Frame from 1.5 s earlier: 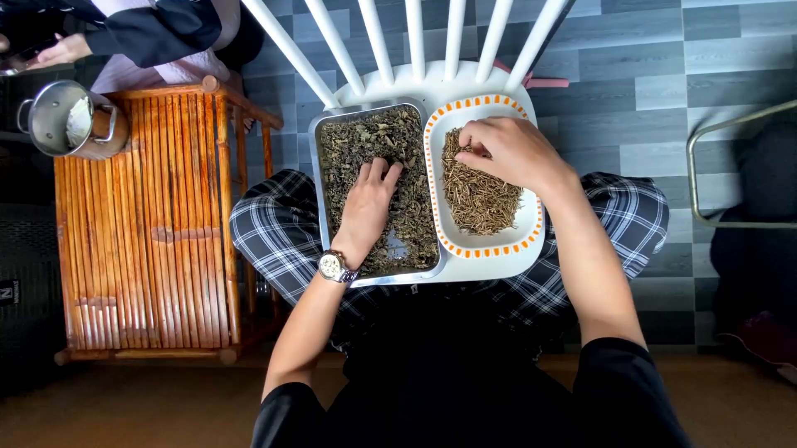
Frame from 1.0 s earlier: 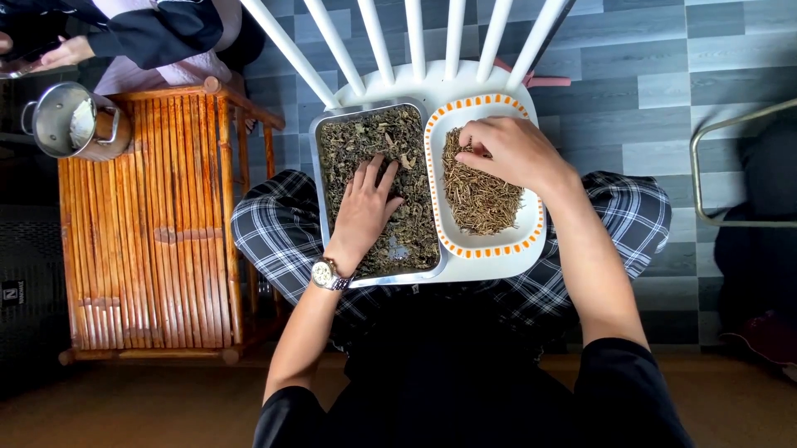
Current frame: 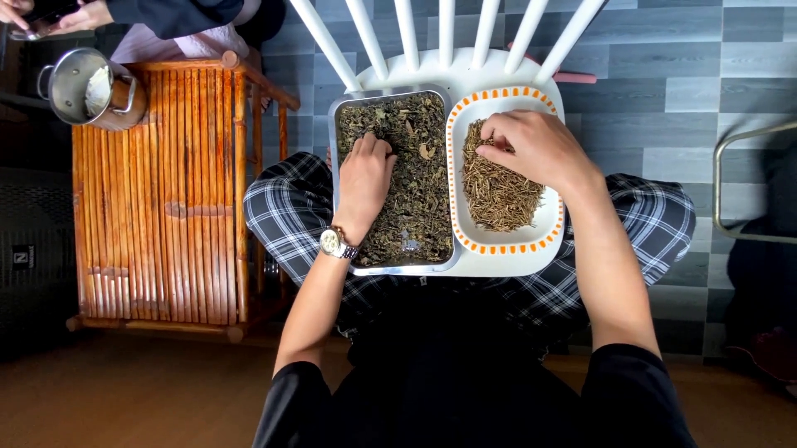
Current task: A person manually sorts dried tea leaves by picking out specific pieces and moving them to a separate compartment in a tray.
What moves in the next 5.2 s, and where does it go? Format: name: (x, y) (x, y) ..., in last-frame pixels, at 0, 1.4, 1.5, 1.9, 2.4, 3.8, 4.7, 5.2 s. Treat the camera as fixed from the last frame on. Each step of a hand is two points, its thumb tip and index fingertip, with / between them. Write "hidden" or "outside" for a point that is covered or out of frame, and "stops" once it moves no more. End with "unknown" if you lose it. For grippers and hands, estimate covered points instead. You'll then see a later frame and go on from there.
dried tea leaf piece with stem: hidden (425, 181) (431, 185) (437, 186) (477, 170) hidden hidden hidden
left hand: (395, 159)/(386, 156) (424, 187)/(428, 188) (431, 189)/(431, 186) (433, 192)/(432, 188) (405, 185)/(403, 165) (402, 150)/(395, 145) (413, 160)/(412, 164) (432, 190)/(432, 186)
right hand: (483, 150)/(487, 139) (443, 179)/(444, 175) (437, 184)/(438, 182) (441, 187)/(442, 186) (484, 167)/(509, 169) (476, 163)/(482, 157) (476, 162)/(478, 160) (434, 186)/(435, 181)

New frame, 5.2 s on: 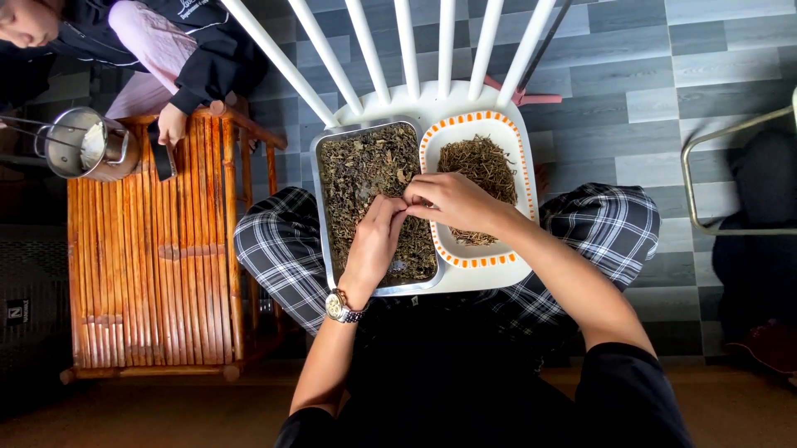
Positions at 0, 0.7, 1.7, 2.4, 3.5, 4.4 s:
dried tea leaf piece with stem: (406, 208) (400, 203) (399, 205) (456, 183) hidden hidden
left hand: (407, 212)/(407, 210) (400, 208)/(397, 202) (397, 209)/(396, 209) (372, 202)/(375, 201) (415, 212)/(412, 209) (376, 161)/(370, 159)
right hand: (409, 209)/(409, 205) (408, 202)/(406, 202) (404, 202)/(406, 203) (459, 184)/(463, 180) (411, 207)/(418, 207) (444, 177)/(453, 177)

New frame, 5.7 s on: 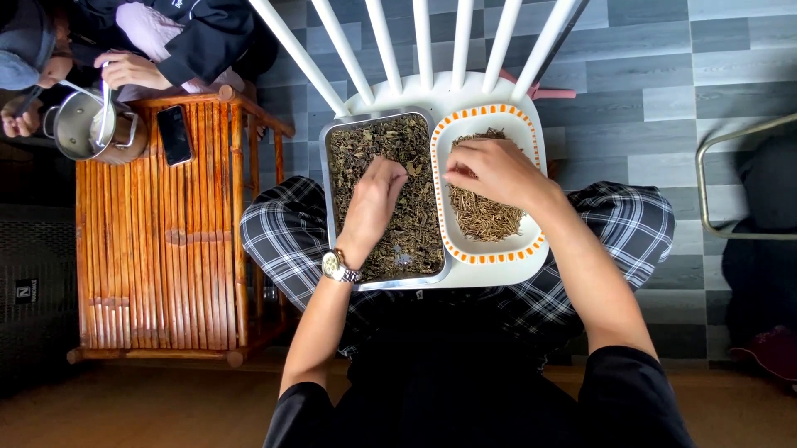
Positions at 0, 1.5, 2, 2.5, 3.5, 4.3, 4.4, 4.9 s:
left hand: (404, 177)/(403, 181) (374, 167)/(370, 165) (364, 170)/(376, 159) (373, 181)/(375, 174) (433, 210)/(427, 201) (393, 165)/(387, 168) (393, 166)/(386, 168) (382, 171)/(377, 168)
right hand: (446, 174)/(455, 176) (460, 181)/(467, 182) (459, 180)/(468, 185) (453, 180)/(459, 184) (436, 199)/(436, 199) (463, 181)/(467, 181) stops

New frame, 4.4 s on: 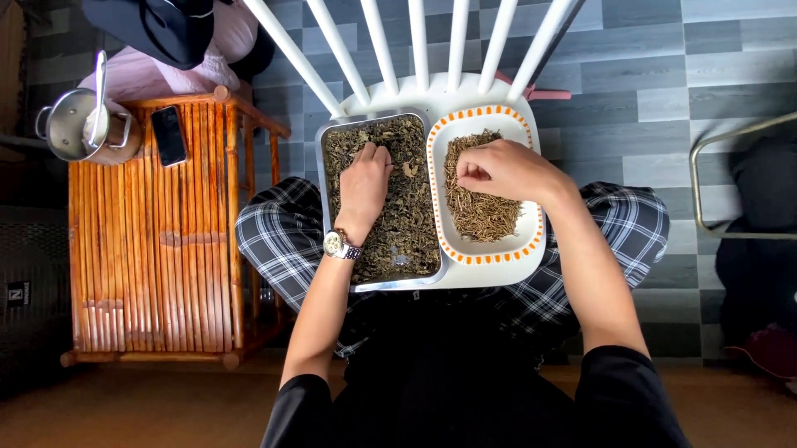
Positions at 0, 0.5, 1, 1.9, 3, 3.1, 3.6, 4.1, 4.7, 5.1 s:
left hand: (390, 167)/(383, 169) (379, 172)/(374, 168) (381, 171)/(374, 172) (407, 208)/(408, 211) (414, 210)/(411, 210) (416, 212)/(412, 210) (423, 212)/(419, 211) (472, 223)/(473, 221) (463, 212)/(473, 207) (405, 167)/(395, 131)
right hand: (461, 181)/(466, 182) (458, 183)/(465, 184) (459, 183)/(467, 183) (415, 205)/(419, 203) (417, 207)/(413, 213) (418, 207)/(412, 213) (426, 206)/(423, 211) (471, 187)/(473, 190) (467, 169)/(469, 176) (464, 173)/(465, 178)

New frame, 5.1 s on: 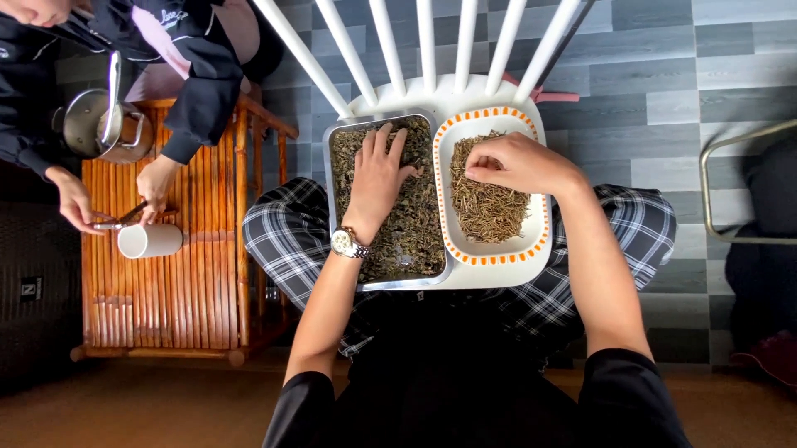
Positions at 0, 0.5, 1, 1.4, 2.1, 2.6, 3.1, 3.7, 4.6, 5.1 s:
left hand: (411, 167)/(401, 132) (399, 157)/(397, 139) (394, 157)/(391, 151) (380, 142)/(380, 142) (389, 156)/(388, 149) (391, 162)/(388, 154) (390, 159)/(383, 152) (383, 148)/(382, 160) (378, 163)/(385, 170) (384, 164)/(388, 176)
right hand: (470, 173)/(471, 179) (470, 174)/(472, 180) (469, 174)/(471, 179) (466, 178)/(468, 179) (469, 177)/(467, 177) (467, 178)/(467, 178) (468, 177)/(469, 176) (464, 178)/(466, 180) (447, 173)/(446, 172) (444, 177)/(444, 177)

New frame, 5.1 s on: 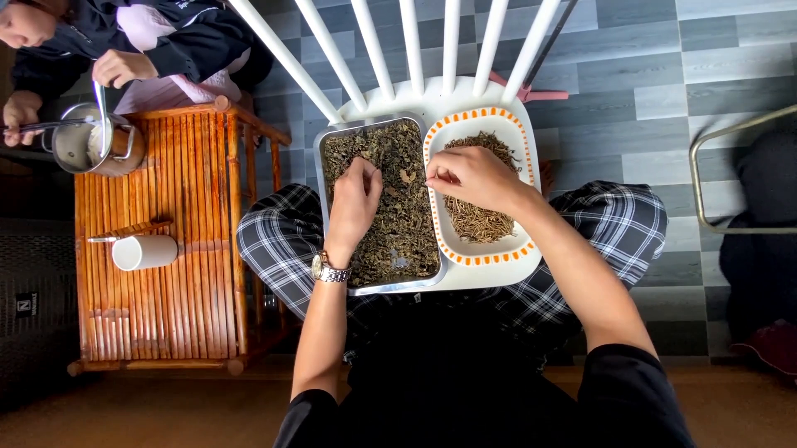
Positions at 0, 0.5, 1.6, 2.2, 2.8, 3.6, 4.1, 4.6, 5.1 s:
left hand: (373, 170)/(378, 181) (404, 188)/(409, 193) (400, 195)/(401, 202) (408, 197)/(409, 199) (415, 190)/(406, 148) (381, 157)/(387, 150) (386, 164)/(382, 164) (390, 169)/(388, 166) (386, 167)/(387, 158)
right hand: (433, 181)/(433, 181) (416, 201)/(422, 189) (409, 206)/(412, 199) (420, 194)/(420, 192) (460, 162)/(471, 166) (455, 164)/(466, 162) stops

